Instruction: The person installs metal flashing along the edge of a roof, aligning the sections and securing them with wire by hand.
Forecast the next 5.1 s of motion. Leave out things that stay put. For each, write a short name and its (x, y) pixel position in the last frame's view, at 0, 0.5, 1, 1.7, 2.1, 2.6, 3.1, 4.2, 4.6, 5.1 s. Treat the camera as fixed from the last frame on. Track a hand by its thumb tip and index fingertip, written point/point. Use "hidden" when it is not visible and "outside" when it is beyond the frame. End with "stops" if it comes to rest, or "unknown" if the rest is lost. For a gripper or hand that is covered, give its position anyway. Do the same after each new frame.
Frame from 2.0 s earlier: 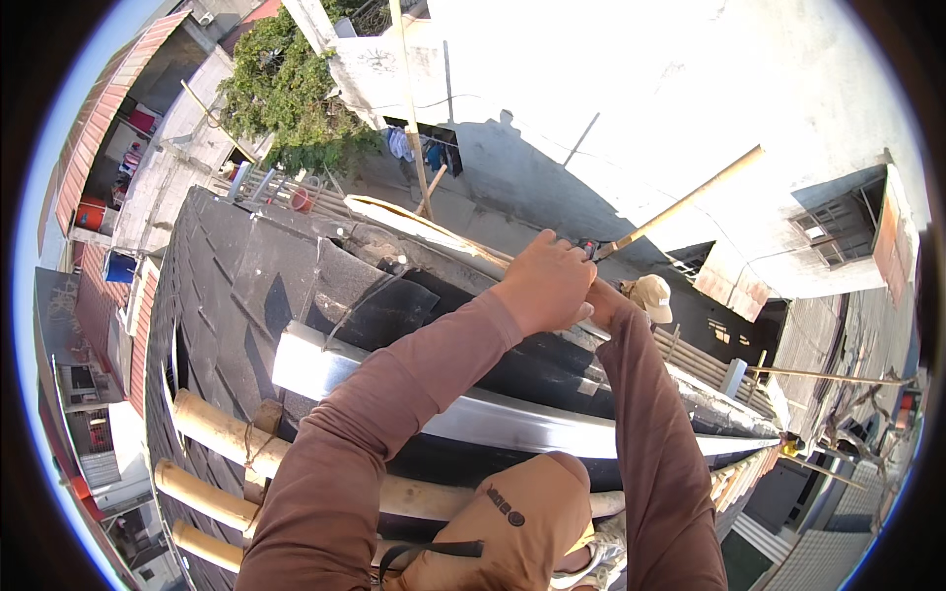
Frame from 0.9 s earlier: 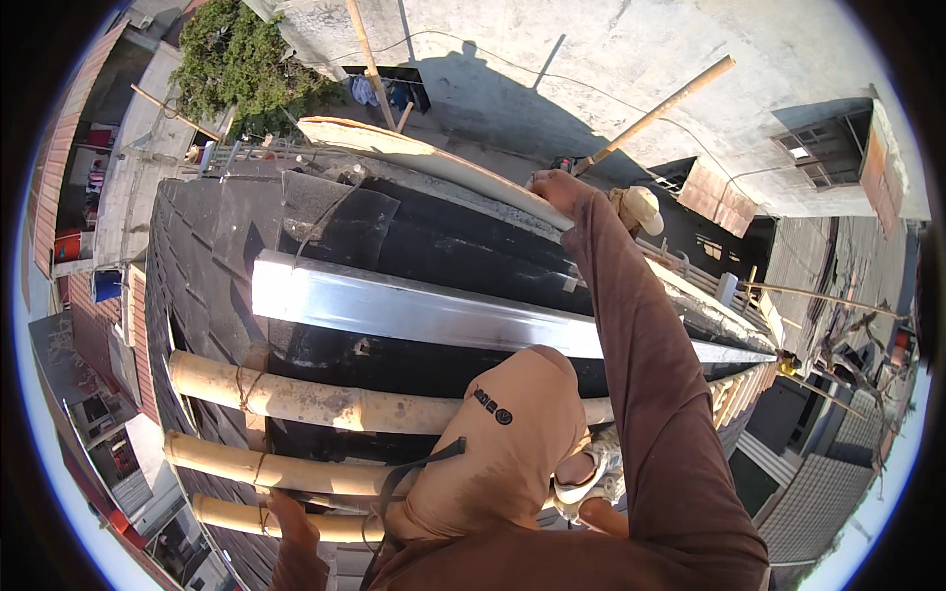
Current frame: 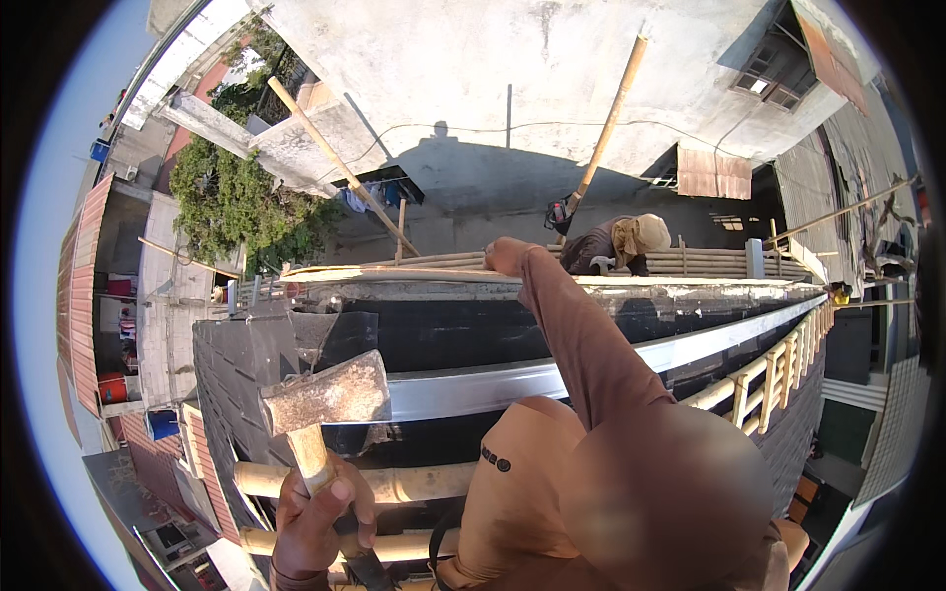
hatchet with taped wooden handle: (319, 465) (444, 212) (449, 263) (431, 254) (438, 248) (478, 202) (535, 243) (522, 266) (511, 243) (519, 209)
long tan fascia board: (510, 276) (508, 278) (507, 280) (502, 273) (525, 272) (529, 269) (497, 273) (485, 292) stops
left hand: (336, 478)/(347, 475) (440, 166)/(446, 171) (456, 223)/(450, 227) (456, 218)/(460, 225) (457, 214)/(456, 227) (440, 181)/(464, 224) (459, 235)/(456, 249) (443, 278)/(439, 278) (444, 276)/(434, 282) (440, 281)/(428, 281)
right hand: (489, 270)/(489, 271) (486, 265)/(485, 270) (483, 253)/(479, 256) (465, 224)/(480, 229) (430, 262)/(447, 274) (450, 243)/(477, 237) (563, 263)/(569, 254) (548, 267)/(573, 285) (540, 252)/(552, 267) (538, 223)/(545, 236)

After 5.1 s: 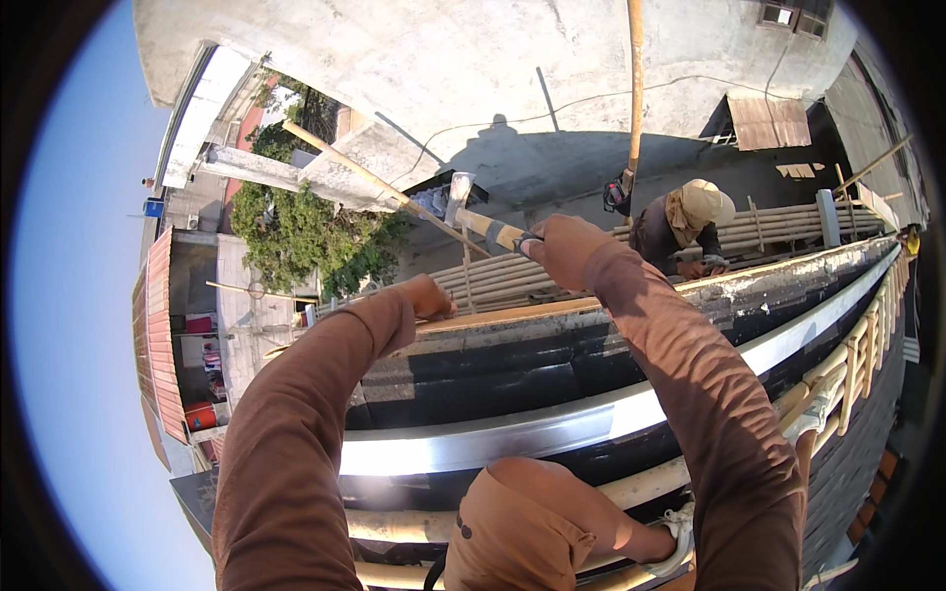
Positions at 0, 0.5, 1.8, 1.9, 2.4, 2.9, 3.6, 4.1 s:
hatchet with taped wooden handle: (498, 232) (496, 236) (536, 278) (530, 270) (490, 276) (489, 280) (494, 184) (496, 184)
left hand: (454, 312)/(445, 313) (447, 313)/(441, 314) (415, 367)/(408, 323) (411, 365)/(409, 322) (409, 363)/(411, 325) stops
right hand: (522, 247)/(541, 257) (519, 254)/(536, 259) (563, 292)/(584, 290) (562, 282)/(576, 278) (528, 282)/(532, 270) (521, 285)/(530, 271) (519, 209)/(530, 199) (526, 217)/(532, 196)

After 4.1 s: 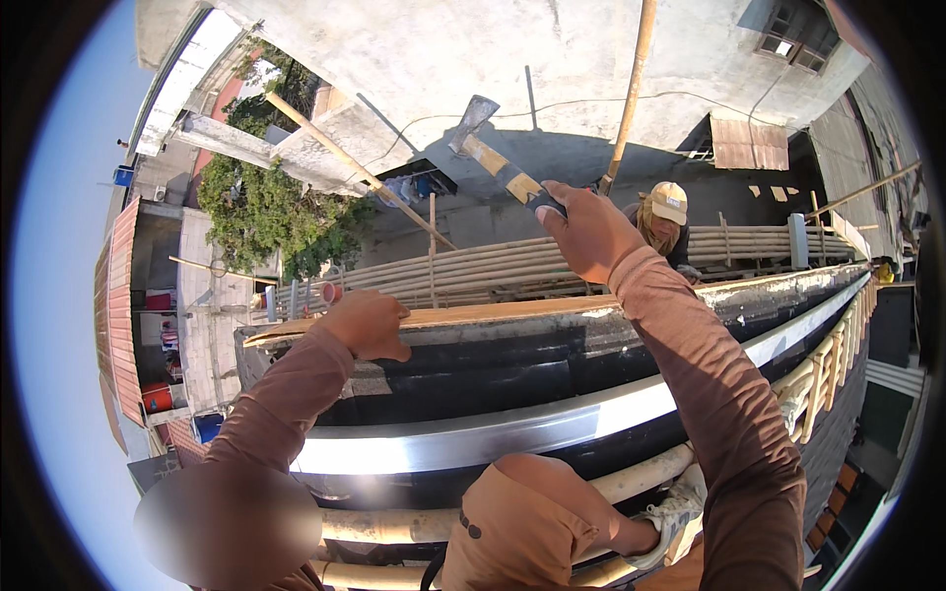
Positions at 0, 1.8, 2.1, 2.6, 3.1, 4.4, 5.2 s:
hatchet with taped wooden handle: (513, 176) (501, 194) (483, 233) (495, 252) (725, 360) hidden hidden
long tan fascia board: (510, 310) (511, 310) (507, 316) (508, 302) (601, 258) stops
left hand: (399, 354)/(399, 319) (401, 355)/(402, 314) (402, 357)/(401, 320) (401, 353)/(396, 308) (462, 417)/(466, 379) (507, 440)/(507, 384) (500, 419)/(509, 372)
right hand: (542, 212)/(546, 192) (531, 243)/(538, 225) (519, 273)/(523, 252) (531, 284)/(542, 272) (706, 450)/(726, 436) unknown

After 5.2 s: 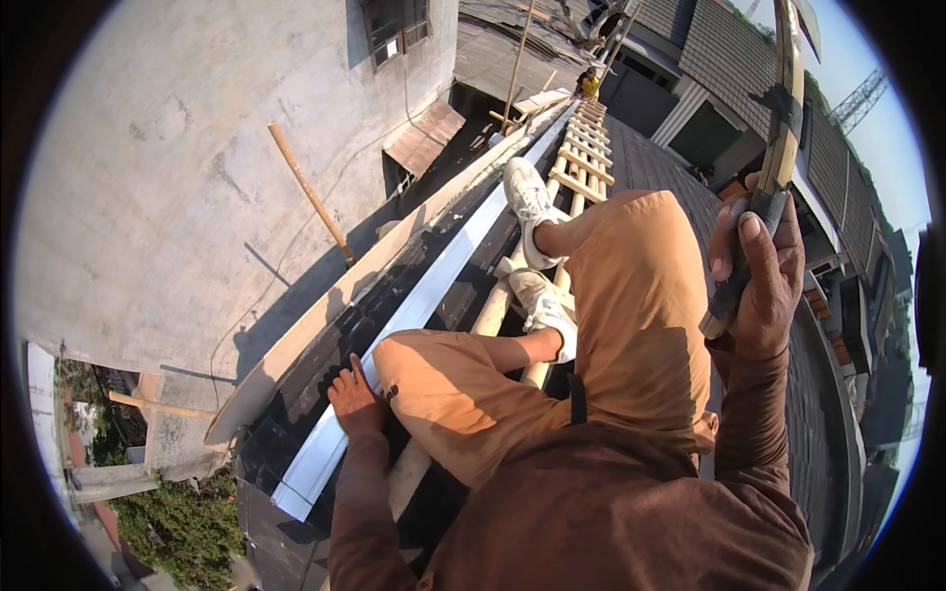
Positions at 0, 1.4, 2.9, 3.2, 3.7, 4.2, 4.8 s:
hatchet with taped wooden handle: (779, 148) (424, 204) (474, 194) (458, 198) (448, 188) (465, 186) (582, 155)
left hand: (382, 389)/(349, 354) (367, 402)/(348, 379) (385, 391)/(356, 368) (384, 393)/(353, 373) (368, 397)/(347, 377) (366, 399)/(342, 378) (373, 428)/(346, 374)
right hand: (754, 209)/(740, 165) (436, 227)/(411, 252) (500, 189)/(463, 206) (483, 205)/(451, 223) (450, 203)/(447, 230) (473, 208)/(468, 229) (575, 175)/(573, 178)

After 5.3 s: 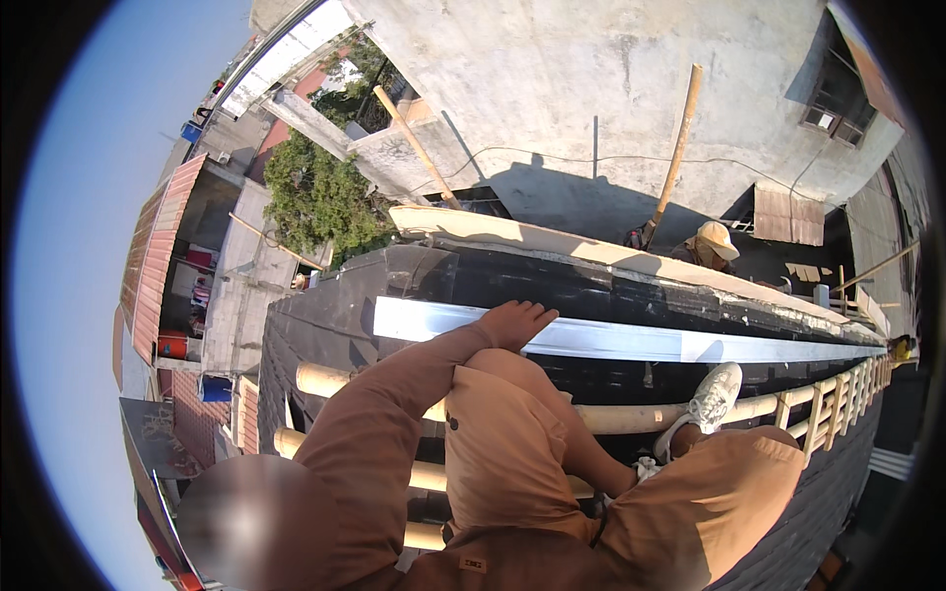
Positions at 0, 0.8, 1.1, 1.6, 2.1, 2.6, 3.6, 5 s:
hatchet with taped wooden handle: (771, 472) (694, 483) (681, 498) (635, 517) (622, 535) hidden hidden hidden
left hand: (519, 356)/(553, 312) (482, 335)/(517, 292) (485, 336)/(515, 289) (491, 329)/(513, 286) (501, 342)/(526, 293) (506, 352)/(536, 304) (513, 353)/(539, 305) (537, 332)/(548, 304)
right hand: (718, 493)/(722, 492) (667, 495)/(672, 500) (649, 515)/(657, 521) (599, 541)/(604, 547) (592, 551)/(592, 555) (624, 533)/(619, 537) (643, 493)/(636, 501) (796, 387)/(801, 388)

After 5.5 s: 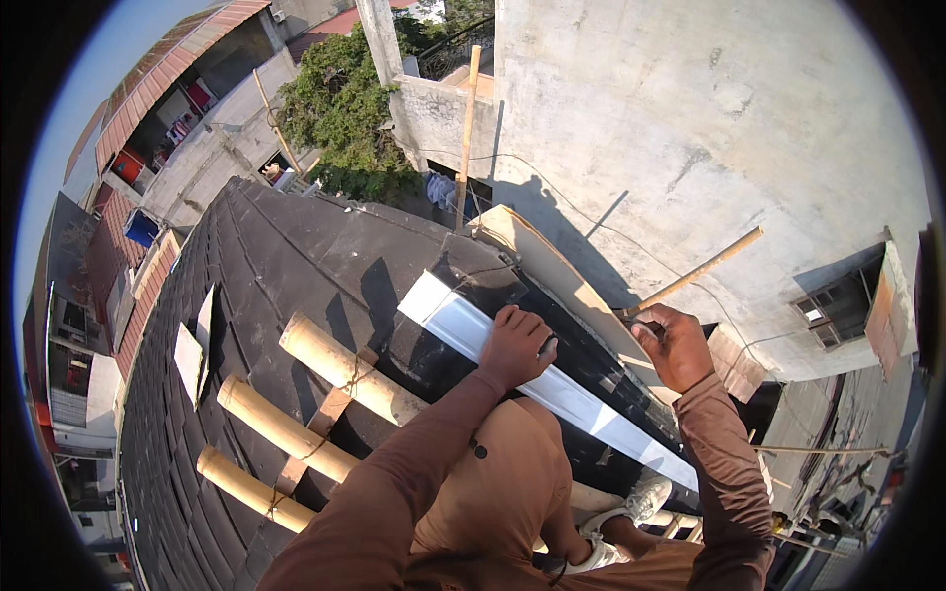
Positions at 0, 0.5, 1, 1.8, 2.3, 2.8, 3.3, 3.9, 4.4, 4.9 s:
thin tie wire: (461, 284) (465, 294) (490, 277) (495, 275) (503, 296) (501, 274) (544, 262) (560, 346) (572, 382) (490, 289)
left hand: (554, 343)/(550, 335) (559, 352)/(557, 324) (560, 350)/(556, 325) (555, 350)/(549, 346) (556, 347)/(550, 339) (559, 344)/(549, 339) (570, 350)/(557, 343) (578, 350)/(571, 328) (583, 342)/(572, 328) (577, 347)/(569, 331)
right hand: (638, 328)/(642, 321) (504, 257)/(509, 257) (516, 254)/(519, 247) (530, 260)/(529, 260) (528, 290)/(533, 281) (543, 294)/(553, 290) (612, 255)/(607, 267) (580, 393)/(578, 391) (644, 330)/(646, 320) (488, 308)/(494, 268)

